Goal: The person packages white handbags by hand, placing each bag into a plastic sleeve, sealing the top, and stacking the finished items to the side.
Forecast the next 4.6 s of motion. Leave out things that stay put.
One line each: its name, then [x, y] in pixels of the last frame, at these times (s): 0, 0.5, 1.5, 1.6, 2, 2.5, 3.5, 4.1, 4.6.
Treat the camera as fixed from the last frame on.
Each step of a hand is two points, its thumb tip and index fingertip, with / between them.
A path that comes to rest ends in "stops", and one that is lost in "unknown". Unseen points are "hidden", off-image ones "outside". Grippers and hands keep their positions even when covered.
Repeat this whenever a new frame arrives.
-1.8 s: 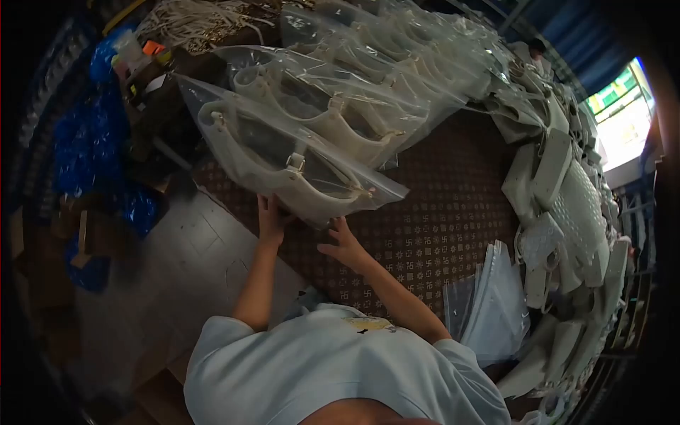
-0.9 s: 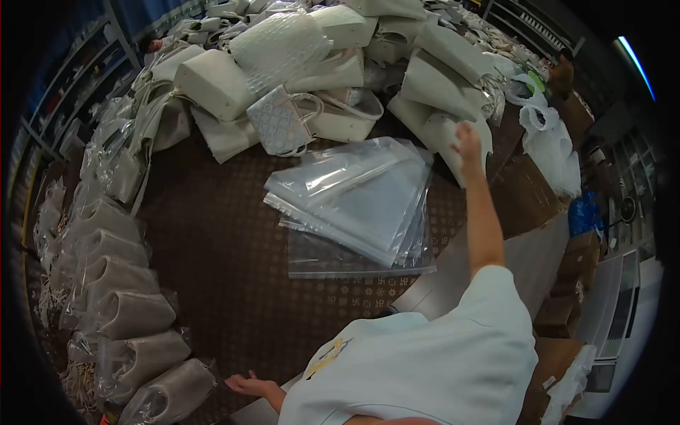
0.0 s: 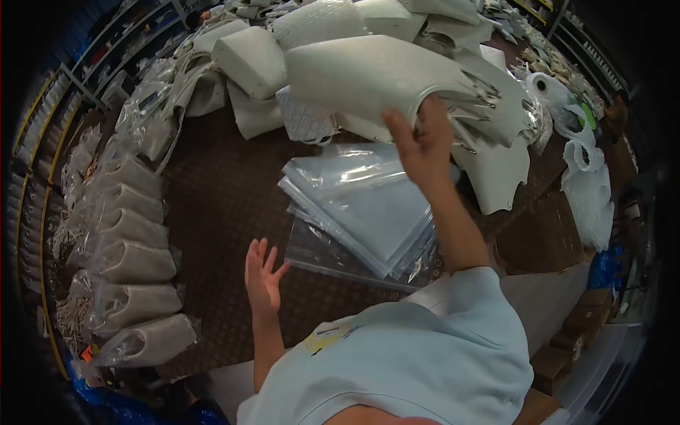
white handbag: [377, 80] [224, 294] [284, 285] [285, 285] [282, 286] [238, 292] stops
clear plastic sleeve: [367, 202] [367, 202] [379, 197] [375, 194] [370, 200] [227, 268] [273, 266] [269, 269] [267, 270]
left hand: [249, 257]/[255, 241] [185, 309]/[186, 297] [239, 293]/[217, 290] [239, 293]/[218, 293] [240, 292]/[209, 285] [220, 313]/[213, 300] [263, 251]/[245, 231] [295, 305]/[287, 289] [293, 308]/[287, 293]
right hand: [386, 112]/[399, 102] [264, 366]/[260, 363] [344, 210]/[348, 194] [344, 215]/[348, 203] [337, 186]/[341, 184] [273, 288]/[277, 283] [317, 279]/[319, 286] [302, 276]/[309, 283] [298, 282]/[303, 288]

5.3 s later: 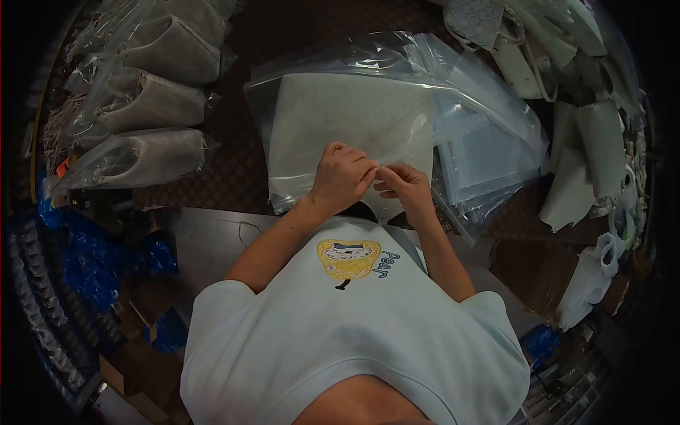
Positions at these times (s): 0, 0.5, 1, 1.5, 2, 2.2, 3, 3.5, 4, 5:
white handbag: [353, 130] [353, 130] [353, 130] [353, 130] [353, 130] [352, 134] [348, 143] [340, 129] [318, 135] [325, 134]
clear plastic sleeve: [356, 122] [353, 119] [356, 113] [351, 85] [346, 14] [356, 12] [341, 48] [337, 104] [303, 108] [325, 123]
left hand: [374, 172]/[372, 170] [372, 167]/[374, 162] [338, 161]/[339, 156] [244, 97]/[235, 105] [255, 63]/[258, 59] [267, 60]/[272, 59] [267, 99]/[271, 98] [253, 181]/[257, 184] [131, 117]/[143, 147] [137, 182]/[137, 171]
right hand: [384, 166]/[381, 173] [379, 165]/[374, 173] [396, 158]/[400, 157] [468, 103]/[478, 107] [456, 77]/[453, 71] [442, 81]/[432, 78] [434, 109]/[428, 108] [439, 173]/[433, 180] [530, 59]/[528, 92] [525, 129]/[527, 116]

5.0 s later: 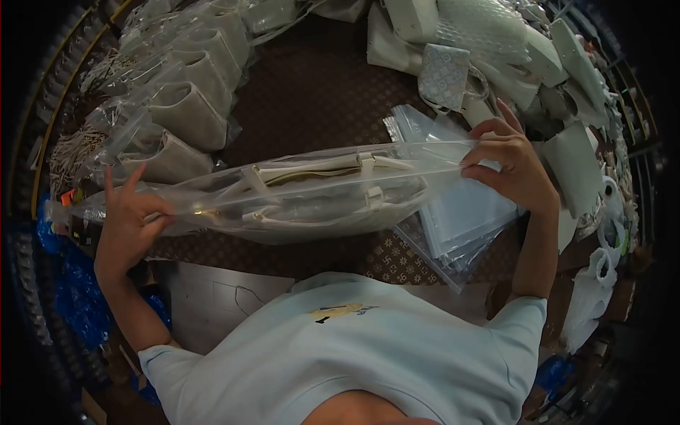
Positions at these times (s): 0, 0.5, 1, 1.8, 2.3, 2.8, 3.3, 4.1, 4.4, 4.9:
white handbag: [319, 200] [335, 202] [335, 202] [335, 202] [335, 202] [335, 202] [288, 219] [259, 239] stops
clear plastic sleeve: [319, 191] [333, 197] [334, 193] [274, 194] [303, 214] [288, 209] [299, 199] [290, 231] [289, 219] [299, 189]
left hand: [168, 224]/[168, 215] [174, 243]/[178, 226] [210, 204]/[195, 166] [438, 179]/[434, 181] [209, 209]/[206, 212] [197, 224]/[171, 205] [202, 179]/[205, 150] [235, 156]/[231, 151] [205, 141]/[203, 138] [193, 129]/[192, 121]
right hand: [475, 176]/[473, 166] [472, 186]/[476, 170] [472, 170]/[481, 164] [478, 175]/[485, 176] [490, 176]/[492, 179] [484, 166]/[449, 161] [302, 131]/[277, 156] [259, 166]/[266, 156] [283, 155]/[291, 155] [365, 187]/[359, 180]

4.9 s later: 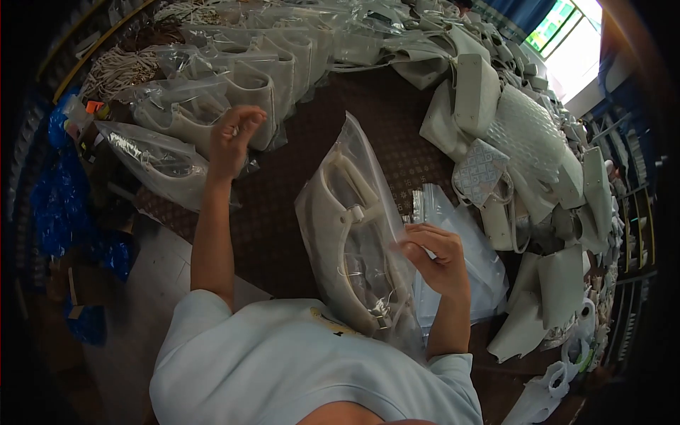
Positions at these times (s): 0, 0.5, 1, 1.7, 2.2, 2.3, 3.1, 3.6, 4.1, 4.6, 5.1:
white handbag: [353, 244] [362, 204] [383, 77] [377, 71] stops
clear plastic sleeve: [359, 234] [372, 199] [391, 73] [379, 63] stops
white handbag: [561, 285] [561, 285] [561, 285] [561, 285] [562, 269] [552, 261] [378, 231] [354, 249] [355, 251] [361, 242] [361, 242]
clear plastic sleeve: [465, 255] [465, 255] [465, 255] [465, 255] [465, 255] [465, 255] [465, 255] [465, 255] [449, 258] [454, 260] [427, 152]
left hand: [267, 126]/[269, 118] [337, 231]/[324, 208] [383, 100]/[362, 96] [326, 173]/[326, 172] [316, 202]/[314, 199] [337, 212]/[336, 208] [296, 194]/[291, 190] [327, 169]/[318, 171] [322, 183]/[316, 180] [311, 168]/[311, 159] [374, 185]/[392, 149]
right hand: [402, 251]/[399, 244] [415, 287]/[418, 276] [407, 112]/[412, 107] [506, 229]/[525, 228] [553, 293]/[545, 300] [544, 281]/[536, 287] [362, 285]/[358, 277] [413, 265]/[426, 262] [440, 260]/[441, 264] [466, 275]/[472, 273] [430, 214]/[434, 209]

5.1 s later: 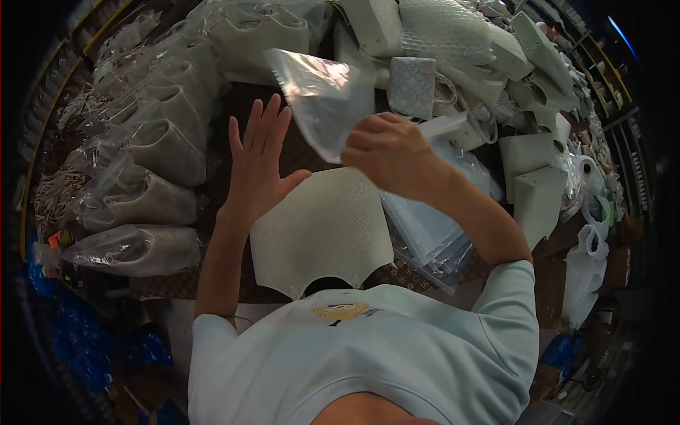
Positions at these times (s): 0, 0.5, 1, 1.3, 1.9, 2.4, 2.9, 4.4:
clear plastic sleeve: [329, 101] [315, 190] [330, 210] [322, 215] [320, 213] [318, 213] [318, 212] [318, 157]
left hand: [295, 162]/[289, 121] [290, 257]/[288, 255] [321, 182]/[311, 157] [315, 187]/[304, 168] [325, 250]/[333, 228] [335, 250]/[335, 234] [330, 240]/[330, 236] [205, 158]/[206, 159]
right hand: [363, 159]/[363, 152] [384, 219]/[383, 216] [389, 223]/[386, 224] [367, 228]/[362, 231] [349, 224]/[350, 233] [343, 228]/[346, 236] [338, 235]/[335, 239] [425, 129]/[429, 127]

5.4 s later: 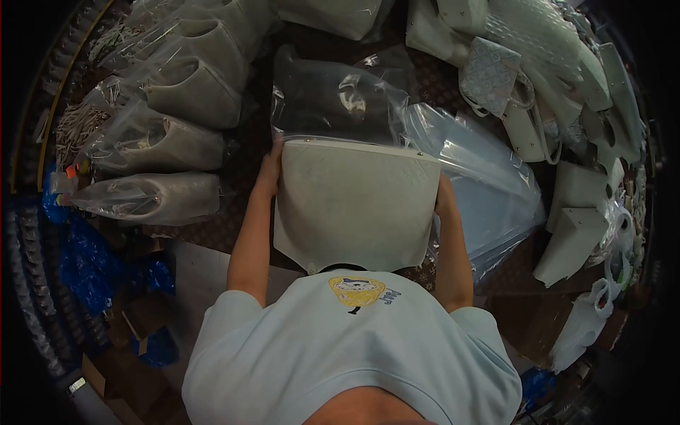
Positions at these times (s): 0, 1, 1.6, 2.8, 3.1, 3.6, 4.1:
white handbag: [356, 205] [353, 194] [342, 229] [351, 251] [369, 253] stops
clear plastic sleeve: [342, 104] [353, 174] [346, 223] [352, 226] [355, 201] [366, 218] [337, 197]
left hand: [278, 135]/[290, 145] [261, 224]/[258, 232] [173, 190]/[178, 206] [169, 238]/[165, 233] [173, 246]/[174, 234] [172, 230]/[165, 212] [512, 190]/[513, 177]
right hand: [436, 163]/[421, 167] [447, 230]/[441, 231] [539, 179]/[534, 199] [522, 200]/[526, 195] [527, 199]/[542, 171] [518, 190]/[526, 187] [518, 194]/[527, 189]

